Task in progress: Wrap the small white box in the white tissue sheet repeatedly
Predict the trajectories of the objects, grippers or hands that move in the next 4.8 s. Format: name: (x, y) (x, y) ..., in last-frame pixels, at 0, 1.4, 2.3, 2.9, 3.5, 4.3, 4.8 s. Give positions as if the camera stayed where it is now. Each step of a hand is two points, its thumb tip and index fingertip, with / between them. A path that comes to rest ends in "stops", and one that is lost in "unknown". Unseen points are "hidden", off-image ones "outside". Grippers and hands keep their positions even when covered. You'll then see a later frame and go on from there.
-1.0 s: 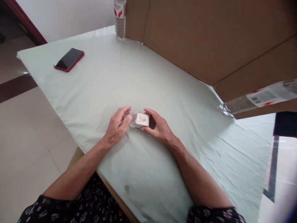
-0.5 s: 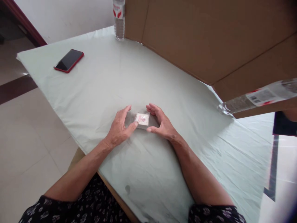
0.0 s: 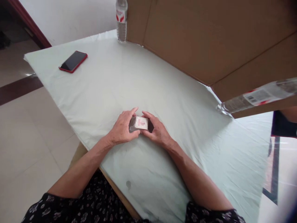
small white box with red logo: (142, 123) (140, 123) (142, 123) (144, 127) (148, 133) (147, 126) (146, 134)
white translucent wrapping sheet: (141, 123) (141, 123) (142, 123) (143, 127) (149, 128) (149, 120) (151, 122)
left hand: (137, 129)/(139, 107) (134, 128)/(137, 105) (135, 129)/(144, 108) (138, 131)/(147, 110) (143, 140)/(149, 114) (144, 133)/(144, 108) (146, 127)/(147, 121)
right hand: (140, 130)/(141, 111) (140, 130)/(144, 109) (143, 128)/(143, 116) (150, 121)/(147, 122) (164, 112)/(162, 113) (155, 114)/(154, 116) (166, 106)/(165, 108)

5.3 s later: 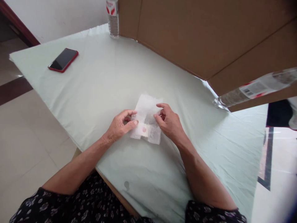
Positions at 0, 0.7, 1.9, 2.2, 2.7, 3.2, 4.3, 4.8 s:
small white box with red logo: (143, 130) (141, 126) (142, 126) (178, 130) (183, 135) (183, 135) (183, 135) (176, 130)
white translucent wrapping sheet: (147, 119) (141, 114) (136, 124) stops
left hand: (138, 121)/(138, 113) (117, 114)/(119, 108) (132, 147)/(134, 122) (132, 148)/(132, 123) (132, 145)/(133, 119) (125, 139)/(128, 117) (129, 142)/(131, 121) (129, 142)/(130, 119)
right hand: (154, 116)/(154, 107) (161, 111)/(158, 109) (145, 131)/(142, 119) (176, 134)/(180, 122) (143, 143)/(144, 127) (140, 148)/(142, 127) (157, 141)/(155, 125) (171, 135)/(174, 120)

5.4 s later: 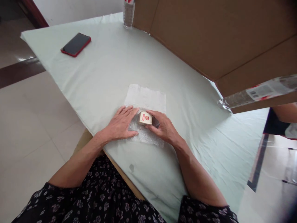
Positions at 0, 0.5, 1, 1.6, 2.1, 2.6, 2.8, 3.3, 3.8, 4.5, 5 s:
white translucent wrapping sheet: (145, 114) (145, 114) (145, 114) (147, 106) (147, 106) (147, 106) (147, 107) (146, 108) stops
left hand: (137, 132)/(139, 109) (134, 134)/(137, 112) (129, 134)/(135, 133) (143, 119)/(142, 120) (146, 116)/(144, 119) (146, 116)/(144, 118) (146, 115)/(144, 118) (145, 115)/(143, 116) (145, 114)/(143, 116) (127, 114)/(120, 106) (132, 116)/(126, 110)
right hand: (146, 125)/(144, 111) (146, 125)/(144, 109) (148, 142)/(144, 137) (152, 120)/(154, 123) (152, 119)/(153, 121) (153, 118)/(153, 120) (153, 117)/(154, 120) (153, 116)/(153, 117) (147, 124)/(143, 121) (144, 123)/(141, 117) (143, 122)/(141, 118)

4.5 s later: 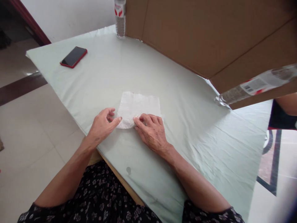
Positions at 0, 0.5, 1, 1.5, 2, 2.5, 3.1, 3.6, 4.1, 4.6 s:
small white box with red logo: (137, 121) (136, 122) (136, 120) (135, 120) (135, 120) (137, 122) (142, 122) (144, 121) stops
white translucent wrapping sheet: (139, 111) (140, 111) (141, 110) (141, 109) (142, 110) (148, 110) stops
left hand: (121, 117)/(115, 110) (127, 118)/(121, 113) (129, 120)/(126, 121) (130, 120)/(126, 118) (132, 116)/(130, 116) (136, 117)/(136, 117) (136, 122)/(140, 123) (138, 122)/(143, 121) (139, 121)/(142, 119) (140, 122)/(144, 119)
right hand: (139, 124)/(135, 119) (138, 124)/(135, 120) (138, 124)/(134, 120) (139, 124)/(134, 121) (138, 123)/(134, 120) (141, 126)/(139, 125) (159, 122)/(157, 120) (155, 120)/(161, 111) (155, 119)/(162, 105) (152, 119)/(160, 106)

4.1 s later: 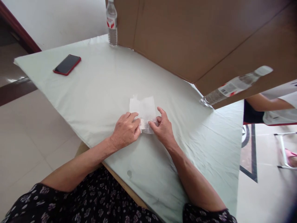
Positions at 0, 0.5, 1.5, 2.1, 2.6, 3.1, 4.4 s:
small white box with red logo: (142, 125) (142, 125) (135, 124) (136, 126) stops
white translucent wrapping sheet: (143, 114) (144, 114) (137, 112) stops
left hand: (136, 125)/(139, 123) (137, 125)/(141, 123) (135, 126)/(137, 116) (136, 126)/(139, 120) (136, 126)/(140, 119) (136, 126)/(144, 118) (136, 125)/(141, 120)
right hand: (150, 122)/(156, 108) (147, 122)/(154, 109) (143, 129)/(141, 111) (151, 115)/(150, 104) (139, 109)/(142, 106) (138, 108)/(142, 112) (137, 105)/(136, 107)

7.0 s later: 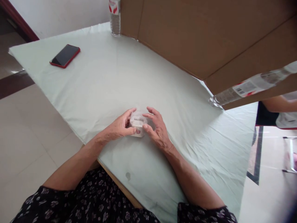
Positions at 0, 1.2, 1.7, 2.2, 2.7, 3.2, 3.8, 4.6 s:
small white box with red logo: (137, 131) (137, 129) (137, 131) (138, 129) (136, 124) stops
left hand: (138, 130)/(138, 109) (139, 128)/(137, 109) (138, 129)/(137, 110) (139, 128)/(137, 109) (137, 120)/(136, 109) (134, 122)/(135, 108) (133, 123)/(136, 109) (131, 122)/(132, 106)
right hand: (143, 125)/(141, 114) (138, 128)/(145, 112) (146, 120)/(147, 111) (142, 108)/(143, 103) (140, 119)/(135, 116) (139, 122)/(132, 120) (145, 125)/(147, 108) (137, 130)/(139, 113)

